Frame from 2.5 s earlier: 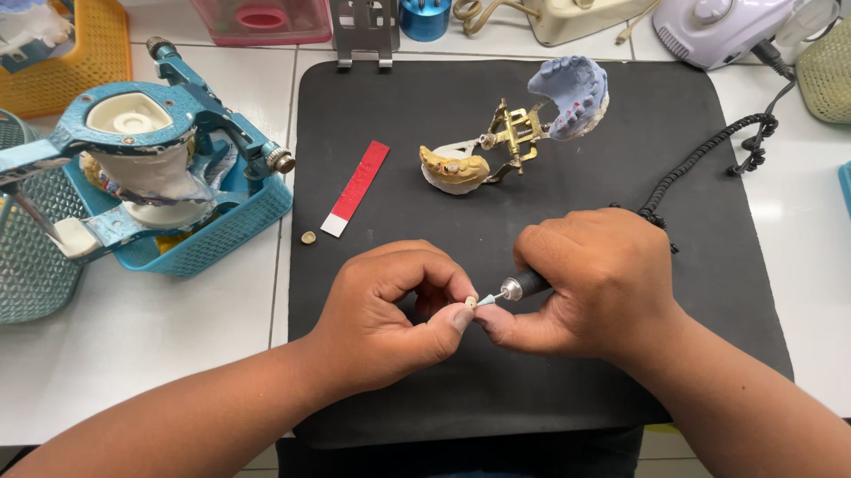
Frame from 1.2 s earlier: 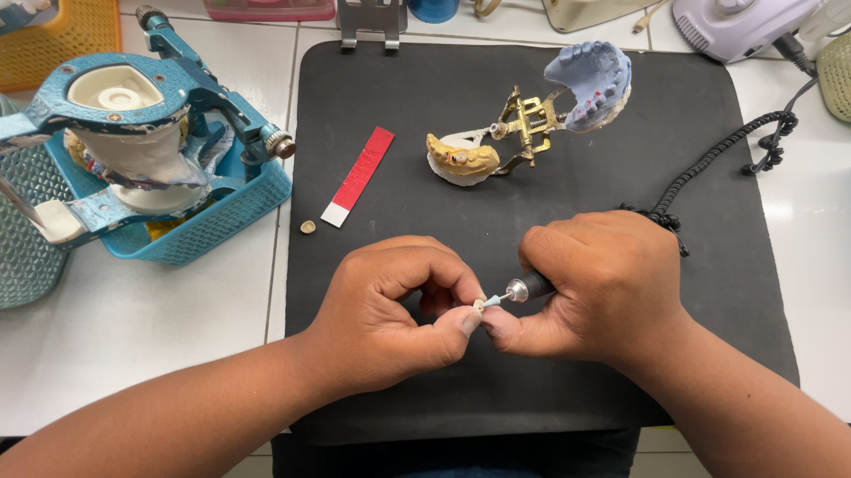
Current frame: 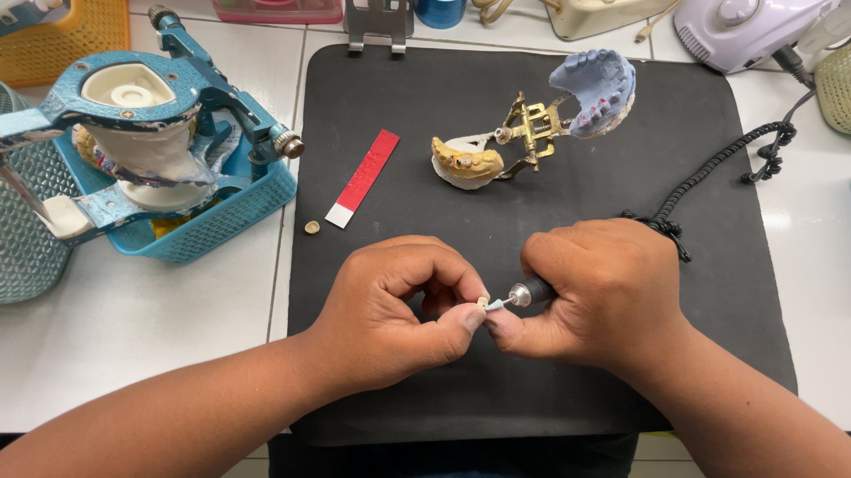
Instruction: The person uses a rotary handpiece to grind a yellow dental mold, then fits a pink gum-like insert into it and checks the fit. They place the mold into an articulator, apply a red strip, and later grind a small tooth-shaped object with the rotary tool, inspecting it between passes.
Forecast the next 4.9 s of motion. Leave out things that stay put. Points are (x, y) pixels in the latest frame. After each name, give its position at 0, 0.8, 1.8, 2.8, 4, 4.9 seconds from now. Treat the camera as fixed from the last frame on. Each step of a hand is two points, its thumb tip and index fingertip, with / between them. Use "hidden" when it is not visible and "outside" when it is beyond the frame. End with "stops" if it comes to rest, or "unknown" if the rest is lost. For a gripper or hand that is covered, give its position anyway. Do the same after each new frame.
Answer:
black rotary handpiece: (536, 289) (536, 291) (575, 246) (568, 193) (565, 198) (560, 203)
small ivory tooth crown: (483, 303) (484, 302) (477, 274) (444, 243) stops
small yellowish tooth crown: (311, 227) (311, 227) (311, 227) hidden (279, 310) hidden
left hand: (476, 321)/(470, 309) (481, 319)/(471, 311) (472, 287)/(461, 274) (319, 213)/(302, 206) (243, 314)/(278, 316) (158, 197)/(145, 194)
right hand: (482, 309)/(556, 288) (486, 310)/(557, 286) (512, 271)/(577, 245) (519, 212)/(563, 206) (515, 216)/(560, 217) (513, 226)/(548, 205)

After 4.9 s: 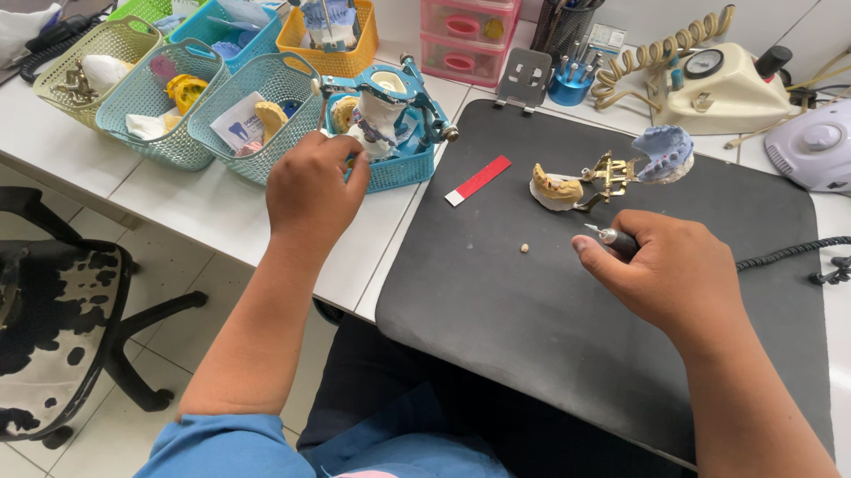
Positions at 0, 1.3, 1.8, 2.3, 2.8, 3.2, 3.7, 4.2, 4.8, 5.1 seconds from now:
black rotary handpiece: (624, 243) (617, 253) (595, 258) (573, 250) (583, 254) (610, 250) (608, 250) (595, 259) stops
small ivory tooth crown: (524, 247) hidden hidden hidden hidden (537, 216) (546, 249) (555, 249) stops
left hand: (364, 158)/(357, 155) (512, 269)/(521, 261) (512, 214)/(514, 209) (545, 200)/(548, 195) unknown
right hand: (581, 246)/(615, 246) (612, 268)/(620, 248) (608, 279)/(605, 255) (579, 270)/(579, 243) (593, 276)/(593, 246) (604, 266)/(611, 246) (603, 267)/(611, 243) (563, 258)/(564, 247) (573, 245)/(558, 256) (567, 247)/(554, 259)

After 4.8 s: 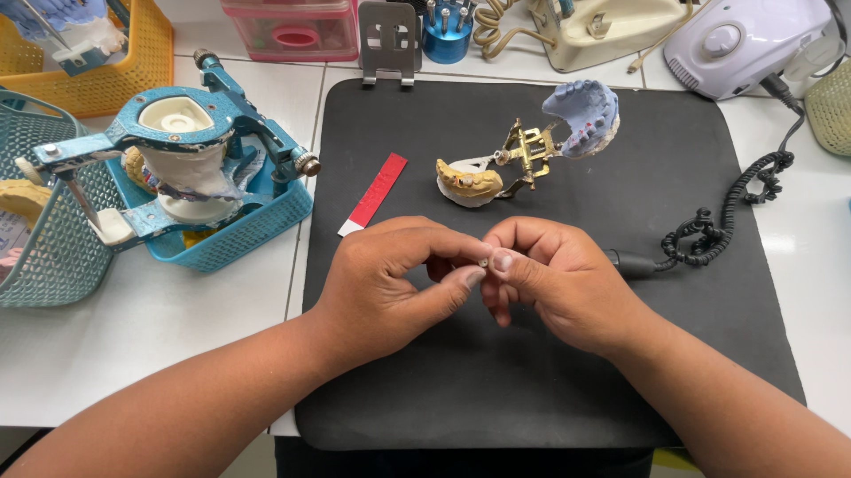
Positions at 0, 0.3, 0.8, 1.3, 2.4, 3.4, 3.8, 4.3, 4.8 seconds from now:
black rotary handpiece: (614, 263) (614, 263) (614, 263) (614, 263) (614, 263) (535, 259) (528, 251) (621, 216) (572, 246)
small ivory tooth crown: (483, 263) (478, 263) (456, 202) (448, 169) (457, 172) hidden hidden (501, 214) (501, 237)
left hand: (474, 276)/(485, 254) (472, 277)/(470, 259) (450, 212)/(447, 197) (445, 176)/(444, 163) (447, 177)/(448, 168) (451, 195)/(457, 164) (458, 180)/(459, 168) (494, 223)/(491, 204) (495, 280)/(501, 261)
right hand: (501, 251)/(486, 266) (494, 255)/(483, 270) (518, 230)/(522, 219) (528, 216)/(533, 210) (523, 221)/(526, 211) (533, 268)/(541, 230) (538, 263)/(539, 235) (560, 201)/(559, 204) (522, 260)/(518, 262)

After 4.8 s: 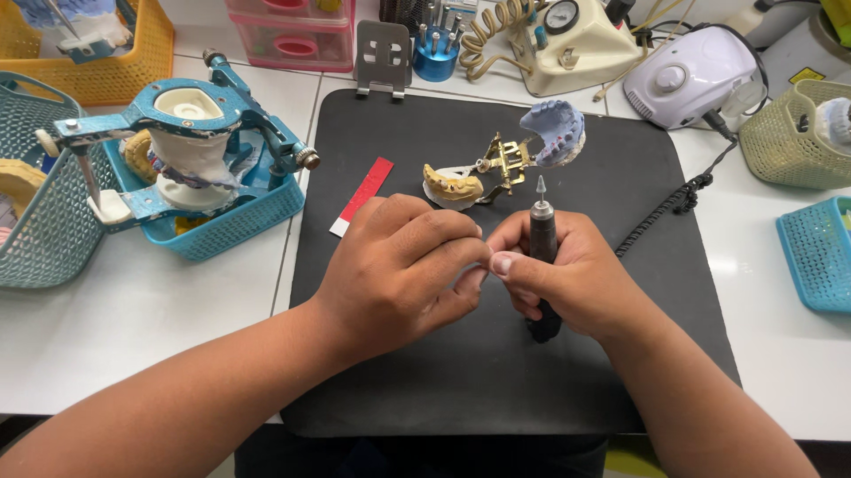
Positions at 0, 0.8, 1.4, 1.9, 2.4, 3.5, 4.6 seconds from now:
black rotary handpiece: (543, 244) (534, 253) (616, 218) (532, 288) (521, 299) (517, 304) (513, 303)
small ivory tooth crown: (480, 235) (478, 268) (469, 279) (471, 297) (470, 311) stops
left hand: (474, 273)/(481, 254) (473, 278)/(469, 253) (467, 298)/(459, 274) (468, 316)/(461, 289) (464, 332)/(459, 303) stops
right hand: (498, 259)/(495, 261) (493, 257)/(483, 271) (580, 233)/(572, 217) (461, 334)/(530, 288) (450, 334)/(534, 302) (451, 342)/(534, 309) (449, 342)/(530, 309)

